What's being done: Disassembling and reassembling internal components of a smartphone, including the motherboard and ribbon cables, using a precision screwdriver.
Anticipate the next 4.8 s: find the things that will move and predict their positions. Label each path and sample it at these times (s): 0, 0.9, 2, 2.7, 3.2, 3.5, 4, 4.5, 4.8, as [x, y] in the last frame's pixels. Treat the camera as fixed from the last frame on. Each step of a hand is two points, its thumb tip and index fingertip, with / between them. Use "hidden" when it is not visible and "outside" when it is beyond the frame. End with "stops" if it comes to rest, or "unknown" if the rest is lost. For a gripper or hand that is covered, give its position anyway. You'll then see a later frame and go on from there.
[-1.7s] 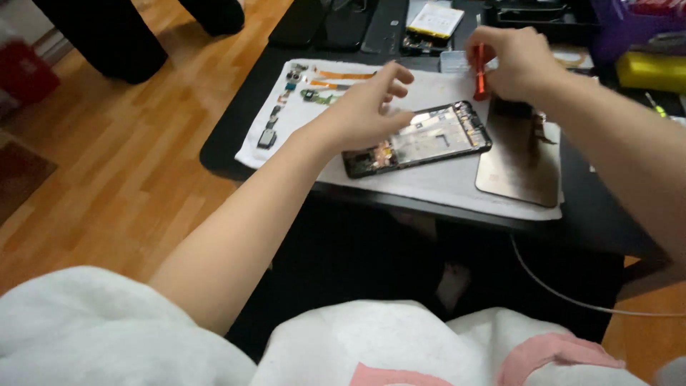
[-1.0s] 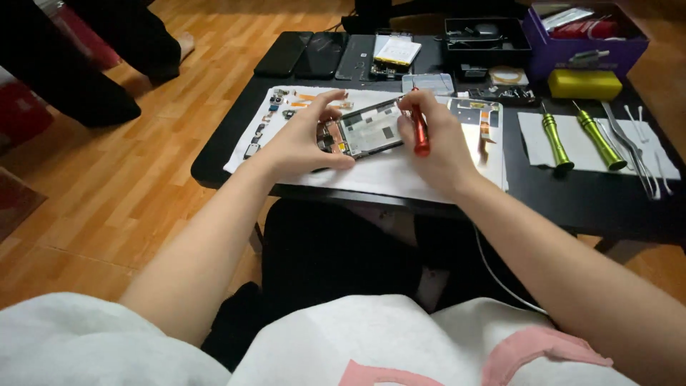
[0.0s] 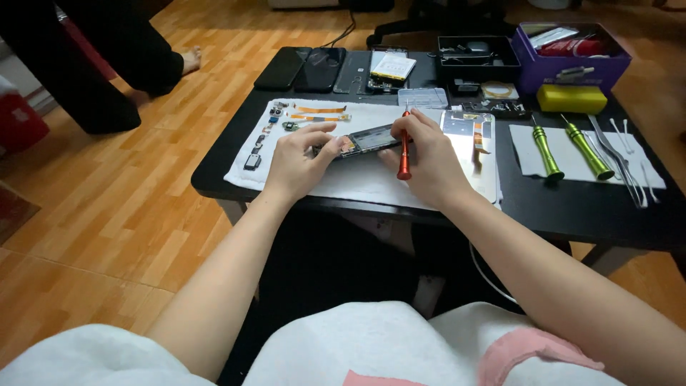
smartphone chassis frame: [364, 140] [368, 142] [380, 129] stops
left hand: [344, 137]/[340, 150] [358, 154]/[354, 138] [352, 148]/[343, 123] [352, 154]/[336, 152] [360, 154]/[335, 152] [360, 160]/[333, 154] [362, 171]/[332, 151] [360, 171]/[331, 160] [360, 173]/[333, 161]

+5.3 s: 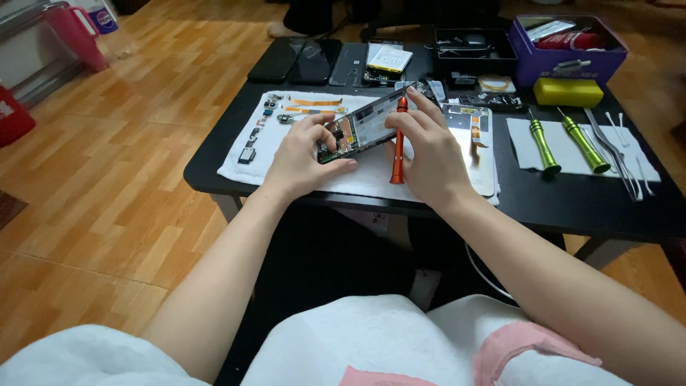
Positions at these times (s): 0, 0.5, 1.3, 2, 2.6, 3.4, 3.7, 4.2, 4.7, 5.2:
left hand: [354, 165]/[332, 152] [356, 160]/[331, 153] [357, 157]/[330, 156] [355, 154]/[327, 154] [355, 154]/[327, 155] [356, 161]/[323, 136] [355, 157]/[321, 135] [343, 147]/[319, 139] [324, 153]/[319, 141] [327, 146]/[319, 139]

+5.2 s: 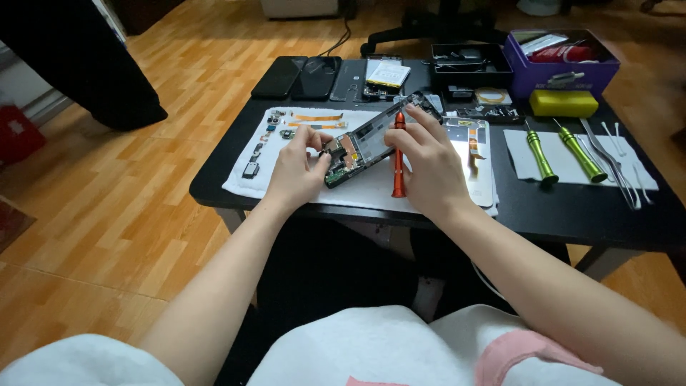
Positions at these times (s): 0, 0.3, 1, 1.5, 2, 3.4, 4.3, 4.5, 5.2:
phone motherboard with copper shield: [340, 157] [340, 156] [336, 151] [325, 142] [291, 160] [292, 161] [294, 159] stops
left hand: [328, 159]/[320, 152] [328, 159]/[320, 151] [323, 154]/[318, 146] [315, 146]/[307, 134] [278, 159]/[279, 141] [302, 174]/[284, 135] [306, 184]/[282, 126] [304, 183]/[280, 126] [302, 179]/[280, 122]
right hand: [397, 159]/[386, 144] [396, 160]/[386, 144] [397, 158]/[389, 144] [400, 158]/[393, 139] stops

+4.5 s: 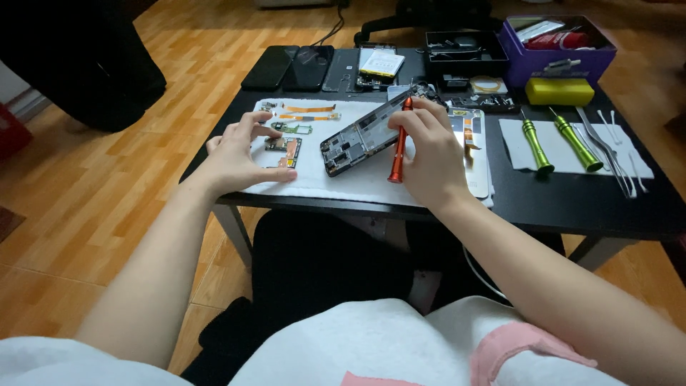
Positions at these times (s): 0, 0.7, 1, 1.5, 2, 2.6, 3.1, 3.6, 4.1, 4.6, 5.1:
smartphone chassis frame: [375, 130] [374, 130] [375, 129] [374, 130] [374, 130] [372, 123] [350, 117] [361, 93] [377, 94] [338, 108] [354, 153]
red precision screwdriver: [402, 142] [401, 141] [402, 141] [401, 142] [402, 141] [406, 137] [406, 126] [446, 138] [422, 144] [414, 152] [426, 136]
left hand: [295, 176]/[270, 118] [293, 172]/[269, 113] [294, 170]/[266, 112] [293, 175]/[269, 110] [293, 181]/[269, 116] [366, 173]/[339, 92] [352, 171]/[317, 119] [376, 146]/[332, 110] [360, 166]/[357, 95] [315, 158]/[301, 92] [303, 168]/[334, 111]
right hand: [400, 149]/[389, 125] [400, 149]/[389, 125] [400, 148]/[389, 125] [400, 149]/[390, 126] [399, 147]/[390, 124] [402, 137]/[394, 118] [401, 136]/[398, 102] [435, 107]/[424, 113] [401, 120]/[391, 135] [392, 140]/[387, 142] [414, 122]/[415, 112]

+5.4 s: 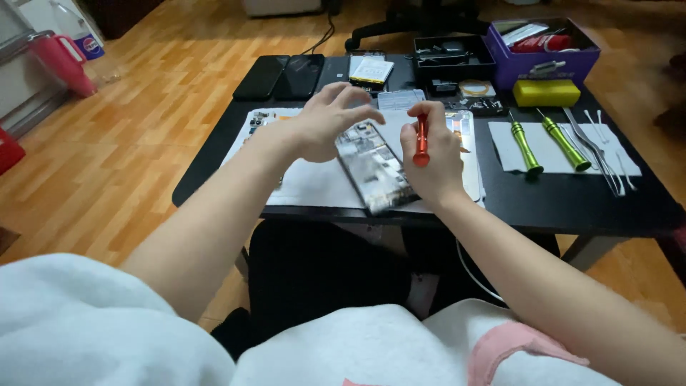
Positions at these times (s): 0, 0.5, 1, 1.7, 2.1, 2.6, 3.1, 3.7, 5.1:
smartphone chassis frame: [375, 166] [372, 168] [370, 158] [362, 155] [365, 141] [376, 154] stops
red precision screwdriver: [422, 139] [416, 145] [421, 147] [421, 148] [425, 148] [423, 150] [400, 161] [410, 152] [421, 148]
left hand: [324, 143]/[376, 121] [338, 173]/[332, 140] [332, 165]/[343, 120] [338, 148]/[334, 127] [334, 135]/[328, 108] [364, 144]/[356, 127] [367, 158]/[358, 131] [361, 157]/[358, 129] [378, 158]/[377, 155]
right hand: [411, 128]/[413, 116] [412, 138]/[408, 124] [414, 141]/[406, 132] [411, 141]/[402, 132] [411, 137]/[405, 128] [410, 138]/[402, 129] [391, 152]/[384, 144] [403, 140]/[394, 133] [401, 136]/[389, 132]

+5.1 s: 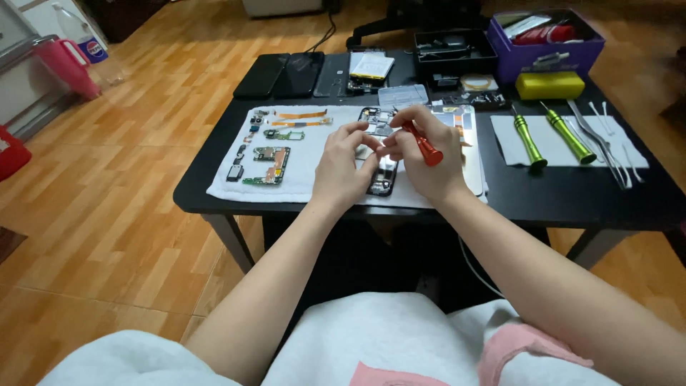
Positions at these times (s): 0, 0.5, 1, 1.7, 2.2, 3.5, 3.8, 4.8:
left hand: [379, 155]/[379, 152] [381, 153]/[381, 152] [382, 155]/[383, 152] [388, 163]/[384, 152] [392, 163]/[385, 152] [389, 152]/[387, 147] [380, 159]/[383, 152] [373, 150]/[376, 147]
right hand: [402, 132]/[390, 128] [402, 132]/[391, 127] [402, 133]/[391, 126] [401, 132]/[393, 124] [402, 132]/[392, 124] [396, 138]/[385, 134] [399, 138]/[388, 129] [410, 115]/[392, 123]

